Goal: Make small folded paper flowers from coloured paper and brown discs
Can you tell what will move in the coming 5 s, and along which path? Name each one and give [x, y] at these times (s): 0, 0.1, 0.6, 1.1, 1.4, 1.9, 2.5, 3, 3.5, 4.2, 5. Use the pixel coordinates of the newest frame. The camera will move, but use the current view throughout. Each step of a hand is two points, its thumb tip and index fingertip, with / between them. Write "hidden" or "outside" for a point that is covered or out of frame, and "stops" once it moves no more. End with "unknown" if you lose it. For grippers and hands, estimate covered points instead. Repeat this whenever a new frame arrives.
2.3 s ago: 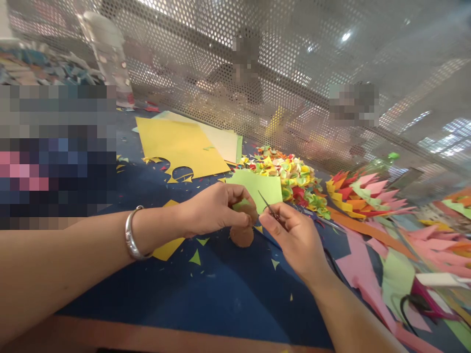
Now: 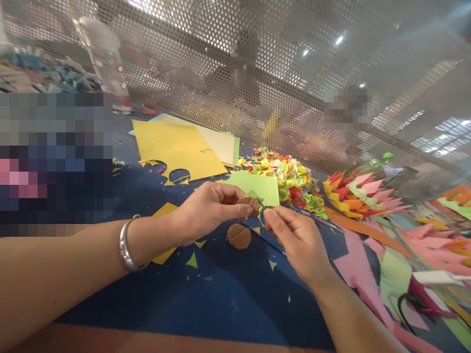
small thread snips: [265, 208] [265, 208] [266, 208] [265, 209] [265, 210] [263, 211] [261, 213] [260, 215] [257, 213] [265, 208] [261, 226]
small brown disc: [249, 206] [249, 206] [249, 208] [248, 210] [247, 210] [246, 213] [244, 215] [243, 217] [242, 216] [221, 224] hidden
left hand: [257, 210]/[254, 211] [256, 210]/[253, 213] [256, 213]/[256, 216] [256, 215]/[253, 220] [254, 217]/[253, 223] [253, 220]/[255, 223] [248, 224]/[250, 226] [248, 227]/[249, 228] [248, 226]/[247, 228] [225, 231]/[222, 218] [236, 226]/[230, 215]
right hand: [266, 212]/[272, 234] [266, 212]/[273, 236] [266, 213]/[274, 236] [266, 215]/[274, 236] [264, 215]/[273, 237] [264, 218]/[275, 239] [261, 220]/[270, 239] [259, 221]/[275, 240] [260, 217]/[273, 239] [263, 212]/[272, 229] [255, 232]/[261, 239]

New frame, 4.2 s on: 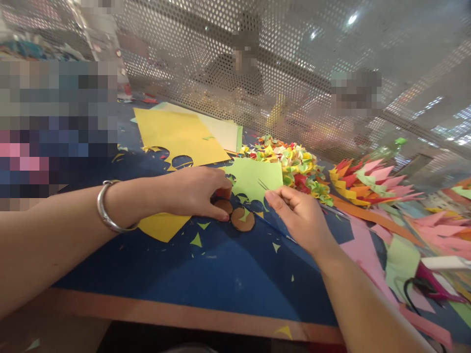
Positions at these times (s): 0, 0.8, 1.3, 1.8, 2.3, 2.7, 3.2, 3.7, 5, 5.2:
small thread snips: [268, 190] [265, 210] [269, 199] [274, 196] [271, 191] [285, 185] [291, 183] [291, 175] [297, 173] [301, 171]
small brown disc: [224, 208] hidden hidden hidden hidden hidden [211, 185] [211, 185] hidden hidden
large brown disc: [243, 220] [242, 221] [245, 203] [256, 201] [259, 196] [265, 192] [270, 189] [270, 179] [277, 175] [276, 176]
large yellow paper sheet with round cutouts: [178, 136] [178, 136] [178, 136] [178, 136] [178, 136] [178, 136] [176, 132] [223, 128] [232, 121] [249, 123]
left hand: [228, 213]/[225, 201] [239, 208]/[233, 199] [238, 211]/[246, 195] [249, 208]/[254, 193] [254, 202]/[249, 192] [246, 189]/[246, 185] [206, 163]/[209, 152] [217, 134]/[225, 138] [242, 180]/[240, 183] [240, 177]/[250, 181]
right hand: [266, 193]/[275, 212] [258, 215]/[264, 222] [260, 201]/[260, 209] [256, 202]/[260, 199] [263, 195]/[266, 204] [271, 188]/[275, 201] [277, 186]/[283, 199] [276, 178]/[282, 189] [278, 173]/[286, 177] [279, 173]/[287, 174]

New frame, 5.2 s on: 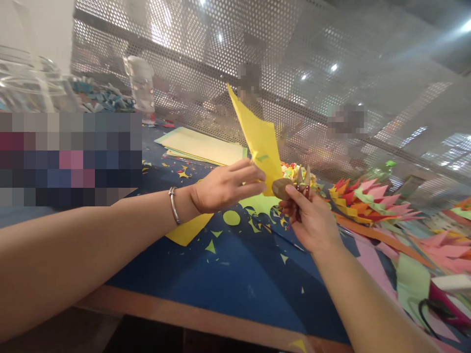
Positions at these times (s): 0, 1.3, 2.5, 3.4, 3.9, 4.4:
small thread snips: [304, 184] [310, 184] [320, 193] [293, 195] [286, 200] [292, 197]
large brown disc: [283, 188] [290, 195] [292, 190] [270, 202] [267, 202] [269, 211]
large yellow paper sheet with round cutouts: [259, 145] [266, 176] [254, 141] [253, 176] [250, 176] [252, 180]
left hand: [253, 187]/[261, 192] [256, 175]/[258, 181] [256, 185]/[257, 185] [263, 198]/[262, 202] [272, 212]/[277, 211] [267, 220]/[270, 224]
right hand: [286, 186]/[292, 187] [294, 190]/[302, 196] [297, 187]/[301, 191] [273, 197]/[276, 196] [273, 199]/[274, 191] [276, 197]/[274, 195]

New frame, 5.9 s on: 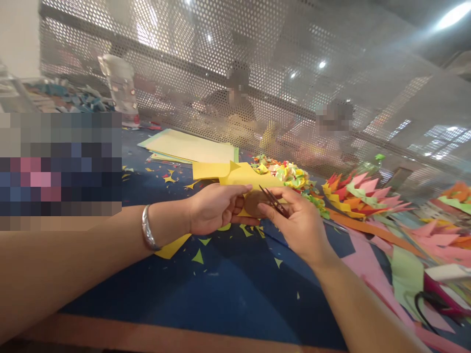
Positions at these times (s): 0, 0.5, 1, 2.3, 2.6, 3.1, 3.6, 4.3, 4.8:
large brown disc: [255, 203] [255, 205] [244, 179] [253, 188] [255, 189] [255, 191] [251, 187] [253, 194] [250, 194]
left hand: [252, 189]/[259, 194] [264, 198]/[270, 197] [251, 180]/[254, 181] [262, 190]/[262, 186] [263, 192]/[265, 187] [263, 195]/[264, 185] [258, 192]/[260, 189] [260, 198]/[266, 190] [254, 198]/[263, 186]
right hand: [259, 206]/[260, 195] [260, 205]/[260, 195] [270, 193]/[268, 209] [271, 187]/[263, 212] [271, 188]/[265, 213] [272, 190]/[267, 214] [270, 192]/[265, 216] [272, 193]/[267, 218] [268, 195]/[263, 219]

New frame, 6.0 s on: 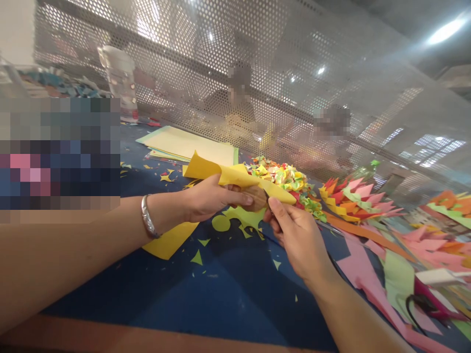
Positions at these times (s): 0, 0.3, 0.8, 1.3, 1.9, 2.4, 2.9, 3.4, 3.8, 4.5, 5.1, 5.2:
large brown disc: [253, 198] [254, 197] [254, 198] [254, 202] [253, 201] [252, 200] [253, 201] [254, 205] [255, 207] [254, 211] stops
left hand: [257, 202]/[264, 189] [256, 200]/[266, 189] [256, 202]/[266, 190] [255, 206]/[254, 203] [253, 206]/[254, 208] [257, 207]/[247, 209] [258, 209]/[254, 213] [258, 211]/[246, 214] [259, 213]/[256, 218] [255, 219]/[259, 225] stops
right hand: [271, 198]/[268, 223] [271, 198]/[269, 223] [272, 199]/[269, 222] [270, 202]/[272, 224] [270, 202]/[271, 223] [271, 203]/[273, 223] [272, 204]/[278, 223] [273, 208]/[279, 225] [273, 209]/[280, 225] [270, 213]/[279, 229] stops

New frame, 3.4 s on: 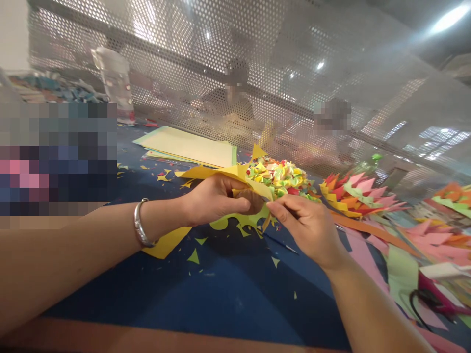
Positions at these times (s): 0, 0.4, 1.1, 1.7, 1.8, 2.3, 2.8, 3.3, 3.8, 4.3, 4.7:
small thread snips: hidden hidden [263, 205] [263, 206] [263, 206] [263, 206] [261, 208] [274, 195] [286, 202] [286, 190] [273, 199]
large brown disc: [250, 202] [251, 204] [251, 208] [250, 210] [250, 210] [250, 211] [250, 213] [252, 206] [257, 203] stops
large yellow paper sheet with round cutouts: [230, 175] [229, 175] [228, 177] [229, 176] [229, 176] [229, 177] [229, 177] [224, 174] [208, 178] stops
left hand: [254, 208]/[242, 211] [256, 211]/[252, 215] [252, 217]/[256, 223] [249, 216]/[256, 222] [250, 216]/[256, 223] [253, 217]/[256, 222] [249, 220]/[257, 228] [253, 217]/[266, 208] [268, 207]/[260, 211] [269, 212]/[267, 215] [264, 210]/[261, 214]
right hand: [270, 205]/[276, 222] [270, 206]/[278, 222] [267, 210]/[277, 226] [265, 211]/[272, 225] [265, 211]/[273, 225] [265, 212]/[277, 228] [265, 213]/[276, 229] [269, 206]/[274, 219] [267, 206]/[273, 216] [287, 196]/[281, 215] [276, 203]/[270, 212]

